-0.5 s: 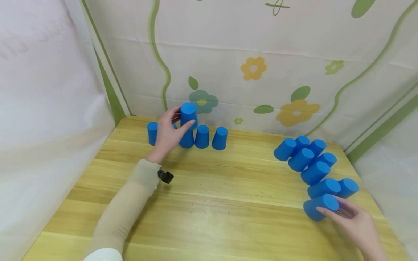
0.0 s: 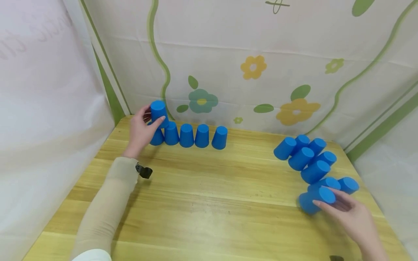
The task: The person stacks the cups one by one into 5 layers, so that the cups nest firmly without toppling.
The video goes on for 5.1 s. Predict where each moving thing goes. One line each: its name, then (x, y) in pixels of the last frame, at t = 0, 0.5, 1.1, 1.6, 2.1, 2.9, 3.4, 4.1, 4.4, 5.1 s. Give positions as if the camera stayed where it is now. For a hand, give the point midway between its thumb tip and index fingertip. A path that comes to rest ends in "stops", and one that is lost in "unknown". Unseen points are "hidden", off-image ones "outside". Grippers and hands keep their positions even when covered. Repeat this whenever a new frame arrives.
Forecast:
blue plastic cup: (317, 199) (288, 163) (248, 128) (219, 120) (213, 120) stops
left hand: (158, 111) (154, 112) (153, 112) (153, 112) (152, 112) (159, 103) (187, 121) (218, 150) (234, 158) (272, 168)
right hand: (327, 197) (295, 157) (253, 122) (221, 113) (212, 113) (229, 113) (254, 128) (284, 156) (309, 161) (362, 173)

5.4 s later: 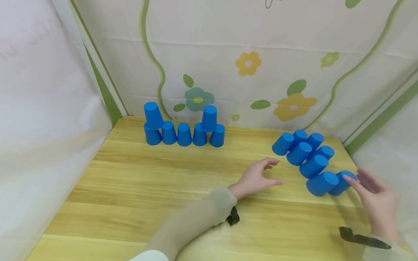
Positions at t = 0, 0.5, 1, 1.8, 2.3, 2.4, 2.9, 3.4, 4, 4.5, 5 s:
blue plastic cup: (322, 183) (322, 183) (306, 184) (290, 178) (270, 166) (268, 164) (256, 163) (226, 153) (199, 140) (181, 125) (170, 102)
blue plastic cup: (344, 182) (343, 181) (325, 182) (317, 183) stops
left hand: (284, 173) (305, 183) (310, 185) (298, 178) (277, 163) (275, 162) (263, 159) (233, 150) (201, 135) (180, 121) (169, 96)
right hand: (357, 176) (346, 181) (328, 181) (324, 182) stops

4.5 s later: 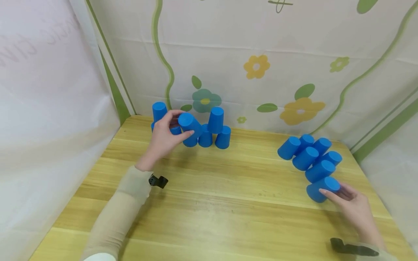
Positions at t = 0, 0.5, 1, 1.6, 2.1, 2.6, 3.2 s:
blue plastic cup: (190, 125) (179, 102) (177, 103) (179, 111) (179, 114) stops
blue plastic cup: (323, 188) (323, 189) (323, 189) (323, 189) (313, 179) (279, 158) (242, 127)
left hand: (188, 122) (177, 97) (175, 95) (179, 106) (179, 108) stops
right hand: (332, 189) (331, 189) (331, 189) (331, 189) (322, 176) (286, 154) (247, 122)

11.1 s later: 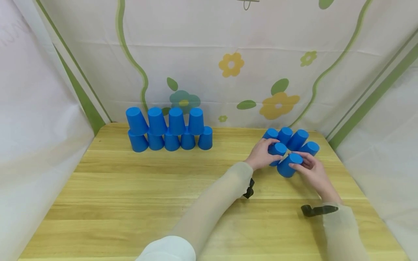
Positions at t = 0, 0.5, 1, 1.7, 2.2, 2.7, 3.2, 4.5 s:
blue plastic cup: (278, 152) (274, 152) (273, 145) (257, 140) (245, 137) (230, 141) (213, 149) (142, 100)
left hand: (282, 149) (280, 147) (279, 141) (262, 134) (250, 132) (234, 135) (216, 142) (137, 89)

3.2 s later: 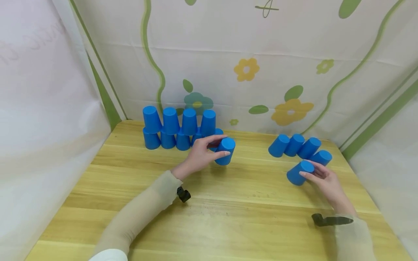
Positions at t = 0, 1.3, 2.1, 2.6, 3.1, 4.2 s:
blue plastic cup: (225, 151) (160, 100) (159, 98) (158, 98) (158, 98) hidden
blue plastic cup: (300, 173) (300, 173) (300, 172) (297, 162) (269, 154) hidden
left hand: (228, 144) (156, 89) (154, 87) unknown
right hand: (307, 167) (308, 168) (308, 168) (304, 157) (275, 148) unknown

